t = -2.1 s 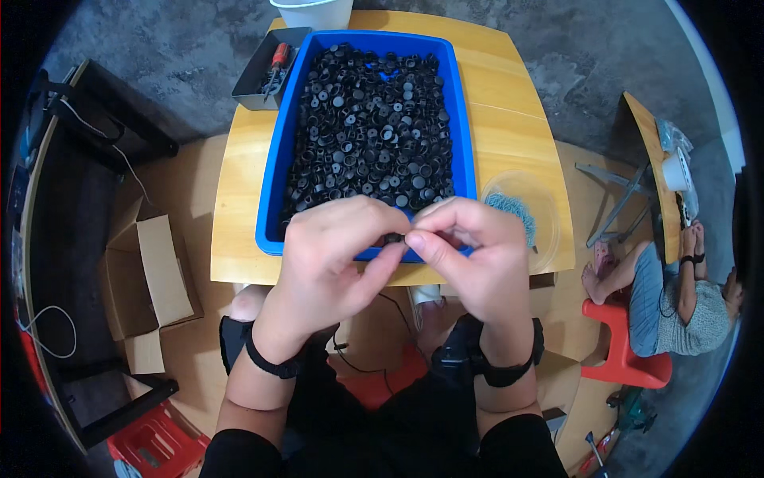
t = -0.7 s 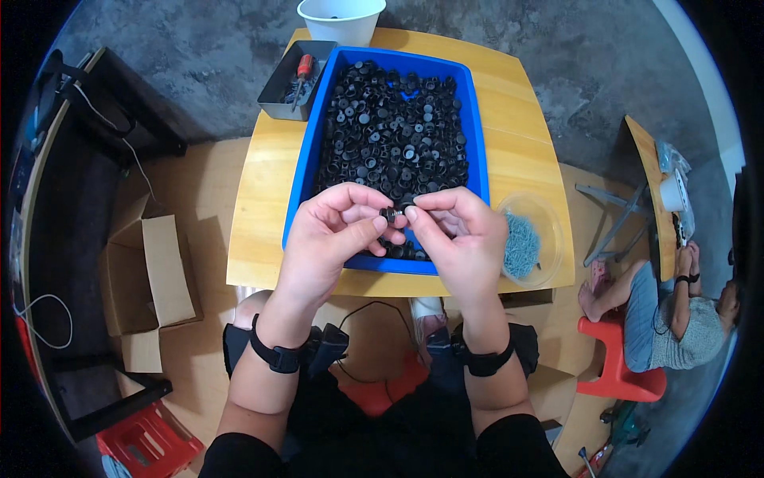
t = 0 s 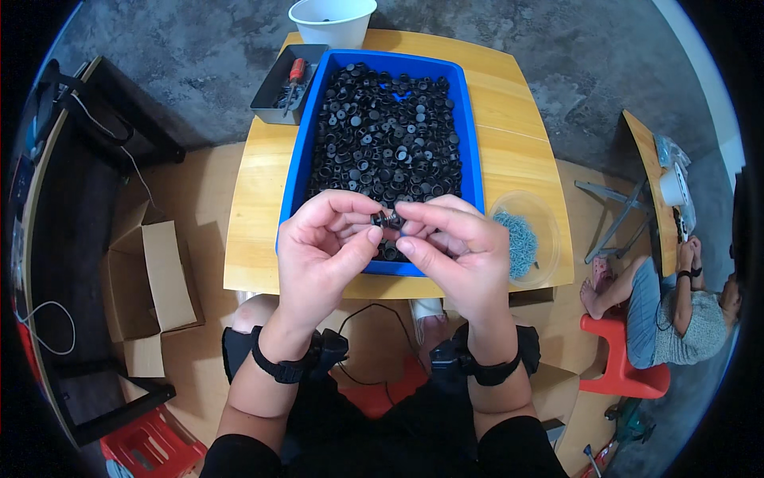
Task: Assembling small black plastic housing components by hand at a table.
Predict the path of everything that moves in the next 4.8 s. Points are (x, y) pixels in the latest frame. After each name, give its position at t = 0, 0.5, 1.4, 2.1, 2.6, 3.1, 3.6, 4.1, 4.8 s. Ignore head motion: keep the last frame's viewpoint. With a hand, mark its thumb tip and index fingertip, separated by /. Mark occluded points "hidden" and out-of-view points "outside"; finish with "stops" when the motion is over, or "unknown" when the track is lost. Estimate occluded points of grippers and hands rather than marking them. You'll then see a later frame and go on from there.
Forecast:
small black plastic plunger cap: (378, 220) (380, 230) (402, 254) (410, 258) (408, 265) (407, 296) (411, 290) hidden hidden
round black plastic housing: (396, 220) (409, 222) (417, 254) (421, 254) (416, 259) (409, 281) (410, 281) hidden hidden
left hand: (377, 230)/(377, 206) (376, 240)/(378, 213) (389, 270)/(388, 253) (399, 283)/(392, 255) (405, 293)/(391, 268) (421, 316)/(417, 245) (420, 304)/(414, 254) (384, 231)/(385, 221) (416, 226)/(420, 219)
right hand: (404, 239)/(401, 203) (407, 240)/(415, 203) (410, 270)/(412, 230) (416, 270)/(413, 230) (417, 274)/(409, 234) (415, 285)/(400, 265) (412, 292)/(397, 272) (594, 244)/(602, 236) (508, 237)/(511, 236)

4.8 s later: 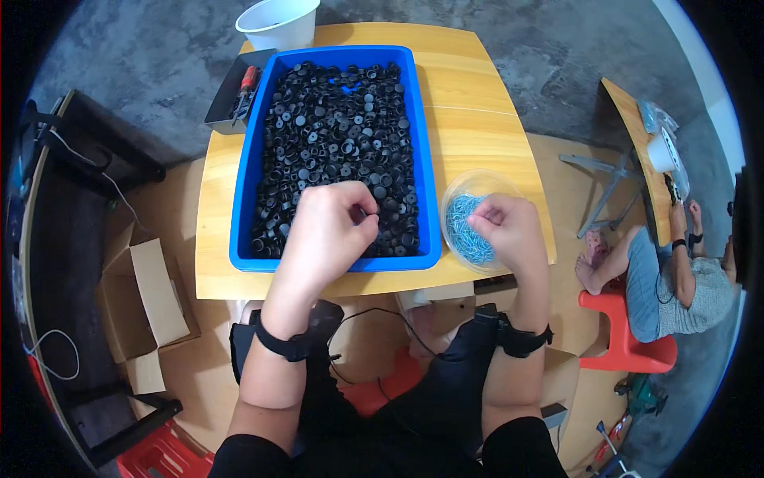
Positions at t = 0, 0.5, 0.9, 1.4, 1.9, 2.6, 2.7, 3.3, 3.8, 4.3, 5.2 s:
small black plastic plunger cap: hidden hidden hidden hidden (326, 412) (311, 431) (304, 410) (279, 311) (246, 304) (272, 388) (296, 425)
small metal spring: hidden hidden hidden hidden (409, 420) (319, 427) (312, 406) (289, 310) (254, 303) (287, 395) (307, 423)
round black plastic housing: hidden hidden hidden hidden hidden hidden hidden hidden hidden (307, 331) (322, 422)
left hand: (367, 220)/(370, 212) (310, 217)/(317, 197) (346, 222)/(349, 212) (370, 237)/(366, 228) (312, 419)/(317, 394) (310, 431)/(307, 423) (312, 409)/(311, 401) (277, 320)/(271, 300) (241, 311)/(241, 295) (271, 401)/(267, 373) (295, 430)/(281, 410)
right hand: (474, 221)/(478, 219) (478, 215)/(482, 213) (466, 204)/(470, 205) (455, 217)/(457, 208) (419, 424)/(408, 406) (324, 434)/(331, 429) (328, 404)/(330, 397) (289, 297)/(289, 281) (320, 214)/(321, 210) (314, 346)/(302, 307) (336, 433)/(313, 403)

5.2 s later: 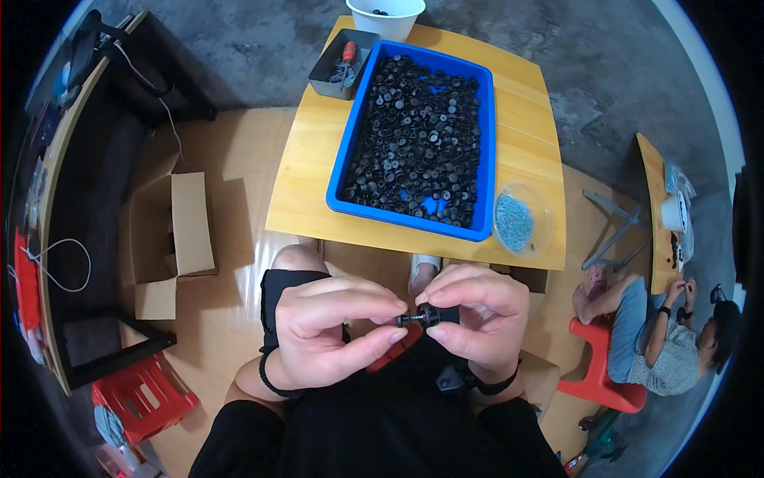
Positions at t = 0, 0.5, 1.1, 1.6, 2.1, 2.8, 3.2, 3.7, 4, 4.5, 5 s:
round black plastic housing: (427, 315) (421, 308) (421, 306) (417, 308) (408, 308) (404, 311) (406, 310) (414, 311) (440, 306) (570, 268) hidden
left hand: (396, 327)/(396, 305) (399, 320)/(399, 297) (403, 320)/(400, 299) (412, 329)/(410, 273) (410, 331)/(414, 273) (404, 326)/(413, 288) (409, 319)/(410, 288) (420, 321)/(419, 283) (438, 315)/(439, 274) (377, 182)/(380, 174) (416, 201)/(415, 195)
right hand: (430, 329)/(431, 296) (423, 325)/(423, 291) (422, 322)/(424, 287) (422, 317)/(413, 291) (415, 318)/(402, 293) (412, 322)/(401, 297) (415, 315)/(400, 296) (422, 329)/(408, 300) (446, 314)/(438, 288) (571, 267)/(572, 263) (588, 250)/(593, 248)

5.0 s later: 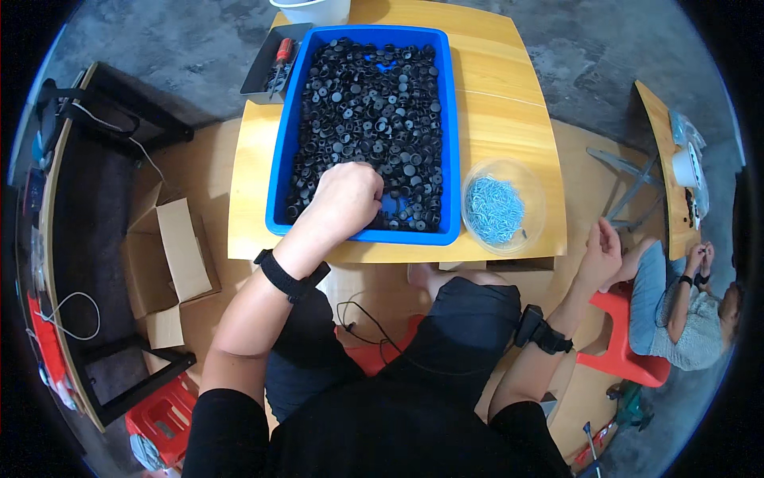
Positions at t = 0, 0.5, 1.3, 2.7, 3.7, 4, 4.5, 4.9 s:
small black plastic plunger cap: hidden hidden hidden (361, 254) (372, 282) (381, 336) (347, 340) (336, 338)
small metal spring: hidden hidden hidden hidden hidden (404, 327) (372, 321) (345, 339)
left hand: (374, 203)/(373, 196) (324, 213)/(325, 196) (359, 202)/(354, 197) (363, 267)/(360, 250) (370, 294)/(367, 270) (369, 350)/(377, 318) (341, 355)/(338, 325) (335, 348)/(326, 331)
right hand: (594, 226)/(599, 222) (476, 200)/(480, 197) (495, 200)/(497, 189) (480, 191)/(485, 188) (500, 233)/(489, 201) (420, 333)/(397, 295) (379, 330)/(380, 315) (351, 347)/(356, 336)

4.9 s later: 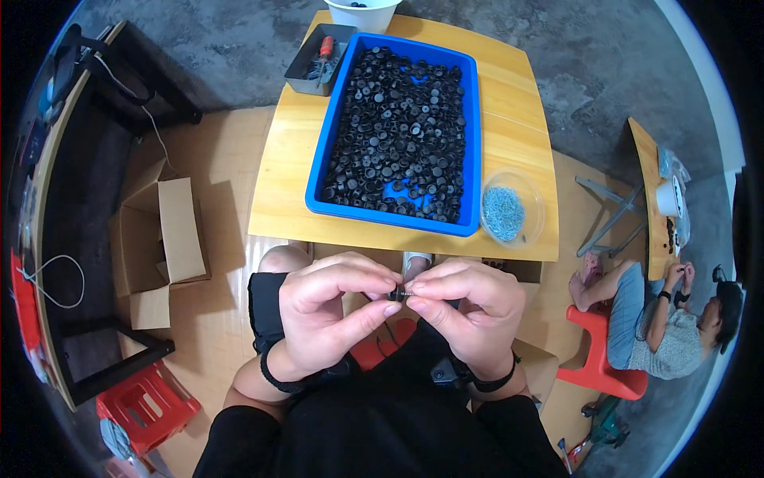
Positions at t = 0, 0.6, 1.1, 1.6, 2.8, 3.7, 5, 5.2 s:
small black plastic plunger cap: (396, 294) (375, 283) (307, 237) (315, 245) (398, 350) (402, 340) (413, 336) (410, 333)
small metal spring: (407, 294) (378, 281) (315, 235) (324, 243) (411, 352) hidden hidden hidden
round black plastic housing: hidden hidden hidden (386, 198) (435, 331) (419, 333) (415, 323) (413, 322)
left hand: (393, 306)/(390, 286) (374, 296)/(370, 275) (309, 246)/(304, 229) (314, 255)/(313, 237) (392, 359)/(396, 336) (394, 347)/(394, 326) (418, 351)/(422, 290) (419, 345)/(423, 294)
right hand: (411, 302)/(420, 289) (384, 288)/(380, 276) (371, 184)/(381, 184) (392, 203)/(385, 186) (432, 345)/(432, 309) (415, 352)/(414, 312) (417, 328)/(407, 309) (416, 327)/(405, 311)

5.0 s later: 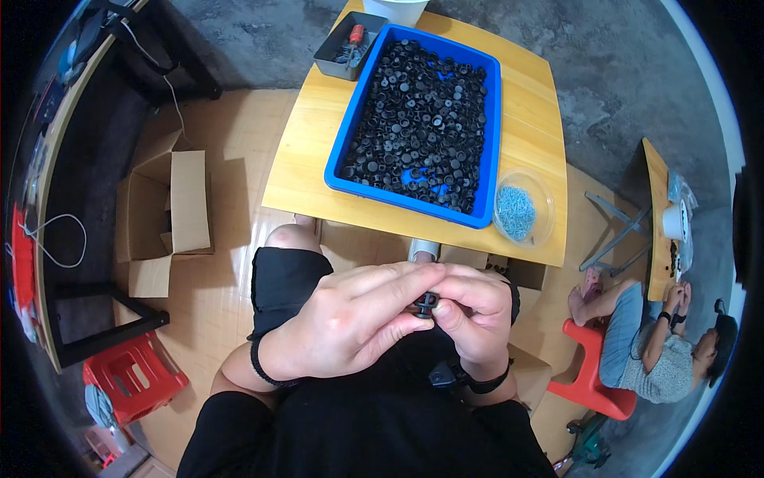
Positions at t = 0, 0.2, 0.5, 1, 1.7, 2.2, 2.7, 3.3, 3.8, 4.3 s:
round black plastic housing: (427, 300) (425, 300) (426, 301) (582, 261) hidden hidden hidden hidden hidden hidden
small black plastic plunger cap: hidden hidden hidden hidden hidden hidden (452, 206) (427, 260) (402, 265) (391, 264)
small metal spring: hidden hidden hidden hidden hidden hidden hidden (443, 262) (408, 265) hidden
left hand: (428, 329)/(438, 266) (429, 324)/(438, 270) (429, 318)/(440, 275) (345, 184)/(350, 173) (396, 167)/(398, 157) (407, 161)/(406, 152) (447, 216)/(462, 200) (424, 268)/(430, 247) (398, 274)/(405, 255) (395, 275)/(400, 239)
right hand: (428, 307)/(419, 287) (426, 305)/(417, 289) (429, 307)/(421, 292) (582, 264)/(589, 252) (560, 217)/(566, 211) (501, 204)/(507, 199) (523, 211)/(520, 215) (449, 265)/(460, 249) (412, 260)/(437, 249) (401, 264)/(424, 256)

